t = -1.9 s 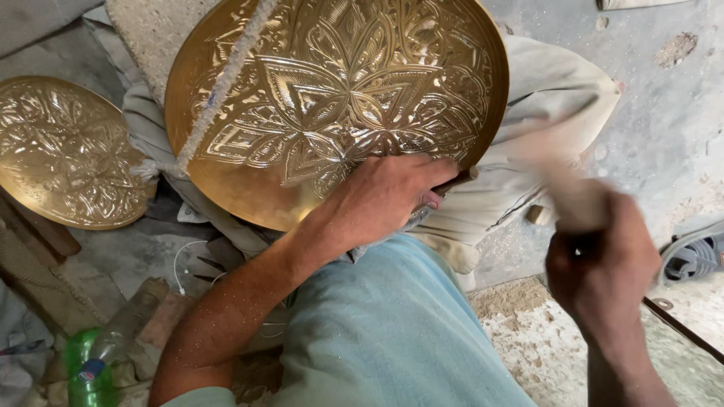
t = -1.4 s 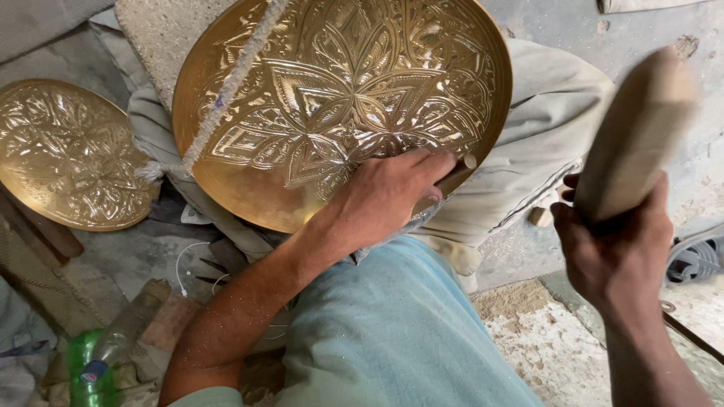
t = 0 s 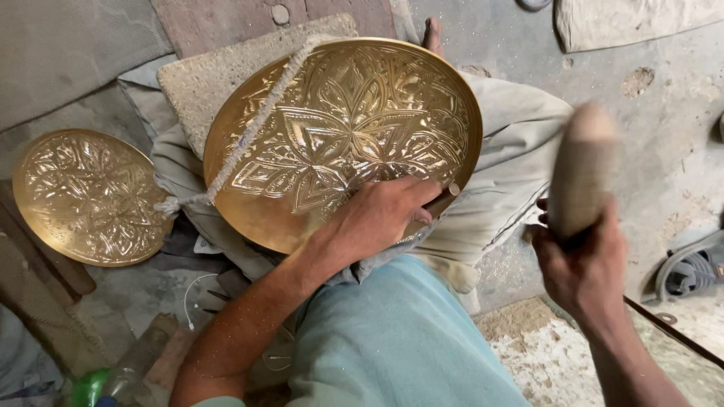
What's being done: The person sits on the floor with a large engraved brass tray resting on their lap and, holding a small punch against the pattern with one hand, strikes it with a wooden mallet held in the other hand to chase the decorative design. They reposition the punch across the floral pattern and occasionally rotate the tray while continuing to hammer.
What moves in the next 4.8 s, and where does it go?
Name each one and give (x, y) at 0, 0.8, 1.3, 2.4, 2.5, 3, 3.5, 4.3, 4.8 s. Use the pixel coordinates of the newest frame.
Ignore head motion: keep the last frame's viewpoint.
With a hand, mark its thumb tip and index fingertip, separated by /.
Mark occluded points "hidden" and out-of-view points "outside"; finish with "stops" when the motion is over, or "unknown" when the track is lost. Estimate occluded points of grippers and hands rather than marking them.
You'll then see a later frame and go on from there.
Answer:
wooden mallet stick: (581, 179) (497, 167) (481, 169) (530, 184) (520, 233) (516, 231) (519, 228) (536, 213) (520, 198)
small chasing punch: (442, 199) (381, 200) (377, 190) (418, 207) (420, 219) (412, 199) (424, 223) (380, 203) (380, 208)
left hand: (432, 217)/(437, 191) (395, 216)/(382, 196) (392, 213)/(375, 193) (402, 220)/(417, 202) (409, 225)/(420, 209) (402, 216)/(417, 199) (406, 225)/(424, 210) (393, 214)/(375, 198) (398, 213)/(385, 194)
right hand: (542, 228)/(573, 197) (465, 199)/(499, 160) (459, 208)/(487, 170) (539, 229)/(537, 194) (534, 246)/(538, 211) (527, 246)/(537, 220) (527, 236)/(545, 204) (524, 208)/(509, 171) (523, 207)/(515, 160)

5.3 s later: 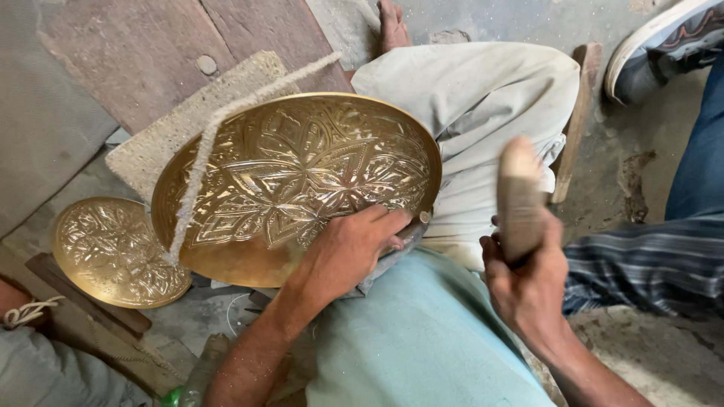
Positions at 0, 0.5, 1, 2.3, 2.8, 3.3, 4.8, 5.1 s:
wooden mallet stick: (519, 206) (501, 202) (491, 223) (495, 210) (497, 195) (448, 189) (518, 153) (529, 189)
small chasing punch: (413, 226) (383, 215) (397, 236) (366, 212) (378, 214) (355, 215) (389, 206) (397, 206)
left hand: (400, 243)/(405, 220) (385, 234)/(382, 209) (390, 235)/(398, 216) (377, 230)/(361, 215) (373, 233)/(372, 213) (366, 234)/(351, 215) (398, 226)/(391, 201) (399, 227)/(392, 204)
right hand: (498, 247)/(509, 206) (503, 229)/(517, 191) (503, 237)/(511, 199) (497, 215)/(482, 177) (509, 221)/(511, 170) (476, 207)/(455, 168) (538, 197)/(519, 152) (541, 204)/(524, 150)

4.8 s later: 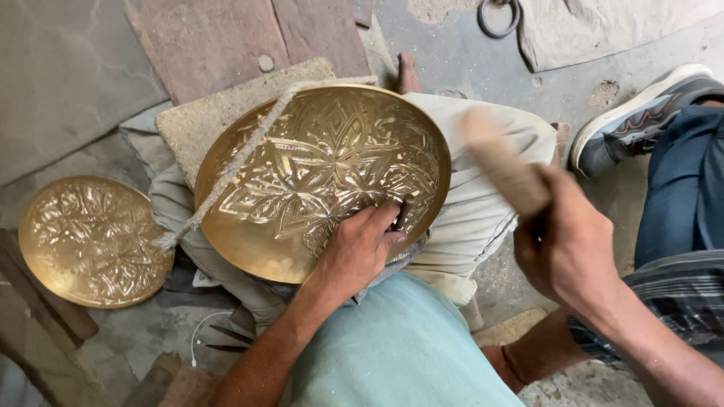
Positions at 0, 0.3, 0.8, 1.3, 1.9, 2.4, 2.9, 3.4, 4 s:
wooden mallet stick: (515, 179) (522, 210) (516, 210) (497, 201) (384, 185) (374, 182) (407, 173) (418, 172) (424, 176)
small chasing punch: (396, 215) (403, 217) (409, 216) (334, 230) (338, 229) (341, 232) (343, 230) hidden hidden
left hand: (402, 235)/(399, 210) (403, 236)/(399, 214) (402, 238)/(401, 216) (360, 242)/(340, 223) (357, 233)/(341, 229) (356, 231)/(345, 231) (356, 234)/(337, 217) (359, 236)/(345, 227) (358, 234)/(342, 222)
right hand: (529, 219)/(517, 176) (530, 225)/(521, 176) (522, 225)/(521, 182) (525, 224)/(508, 175) (409, 174)/(364, 135) (414, 168)/(376, 146) (403, 166)/(378, 146) (408, 182)/(373, 153) (397, 174)/(375, 147)

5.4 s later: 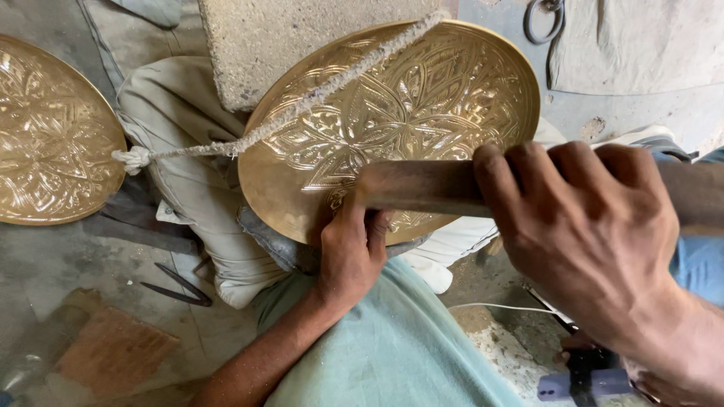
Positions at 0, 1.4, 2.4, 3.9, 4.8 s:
wooden mallet stick: (532, 192) (455, 163) (535, 194) (527, 190) (497, 174)
small chasing punch: (369, 217) (367, 211) (365, 209) (371, 210) (352, 210)
left hand: (386, 210)/(374, 198) (383, 210)/(368, 202) (383, 211)/(361, 189) (383, 211)/(369, 192) (367, 213)/(345, 199)
right hand: (511, 187)/(498, 155) (495, 162)/(476, 109) (490, 181)/(489, 151) (519, 175)/(507, 150) (458, 154)/(428, 120)

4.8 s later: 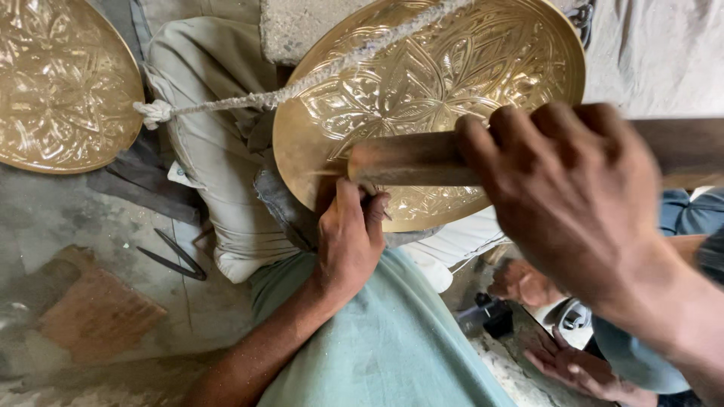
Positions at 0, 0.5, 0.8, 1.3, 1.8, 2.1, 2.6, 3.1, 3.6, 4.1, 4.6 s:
wooden mallet stick: (532, 156) (535, 147) (538, 144) (522, 147) (566, 176) (620, 179) (649, 221) (636, 219) (628, 233) (645, 230) (628, 208)
small chasing punch: (369, 190) (367, 187) (370, 190) (370, 193) (370, 194) (352, 180) (453, 193) (460, 200) (456, 197) (455, 195) (449, 192)
left hand: (384, 195)/(364, 179) (384, 195)/(366, 186) (383, 196)/(357, 174) (382, 195)/(366, 185) (385, 194)/(368, 188) (370, 188)/(358, 171) (444, 210)/(460, 182) (436, 205)/(459, 195) (447, 212)/(455, 187) (446, 212)/(448, 186) (446, 213)/(447, 187)
right hand: (493, 133)/(468, 95) (500, 142)/(483, 95) (505, 142)/(485, 108) (498, 151)/(488, 127) (511, 169)/(502, 133) (547, 235)/(586, 201) (569, 245)/(603, 217) (571, 244)/(590, 210) (568, 237)/(576, 210) (573, 237)/(582, 204) (570, 239)/(584, 203)

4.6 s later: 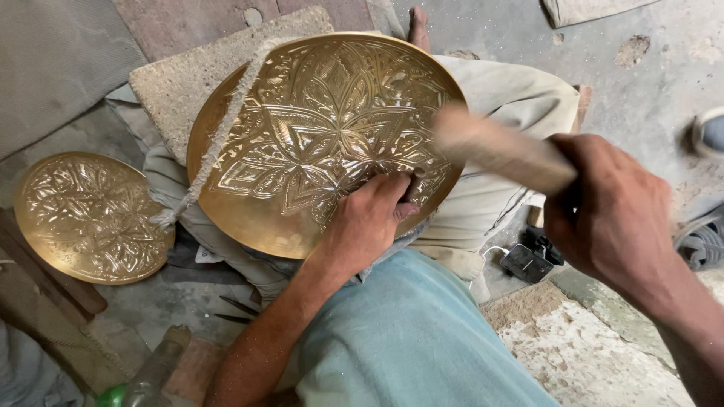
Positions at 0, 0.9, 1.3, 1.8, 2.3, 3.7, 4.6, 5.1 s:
large engraved brass tray: (328, 145) (328, 145) (328, 145) (328, 145) (328, 145) (316, 91) (202, 133) (259, 155)
wooden mallet stick: (526, 161) (512, 188) (418, 221) (418, 221) (418, 221) (418, 221) hidden hidden
small chasing punch: (412, 187) (328, 212) (288, 228) (268, 229) (189, 230) (204, 217) (234, 129) (268, 27)
knotted white rope: (226, 124) (226, 124) (226, 124) (226, 124) (226, 124) (226, 124) (172, 138) (132, 149)
black power pack with white cable: (526, 263) (526, 263) (516, 251) (497, 286) (489, 290) hidden hidden hidden
left hand: (416, 208)/(408, 183) (354, 219)/(333, 198) (314, 229)/(291, 222) (298, 227)/(273, 221) (240, 217)/(199, 204) (207, 209)/(215, 205) (23, 13)/outside (240, 51)/(224, 40)
right hand: (557, 187)/(557, 143) (500, 210)/(511, 189) (476, 255)/(521, 191) (454, 288)/(495, 273) (432, 308)/(444, 308) (355, 129)/(353, 102) (364, 51)/(370, 60) (389, 52)/(373, 53)

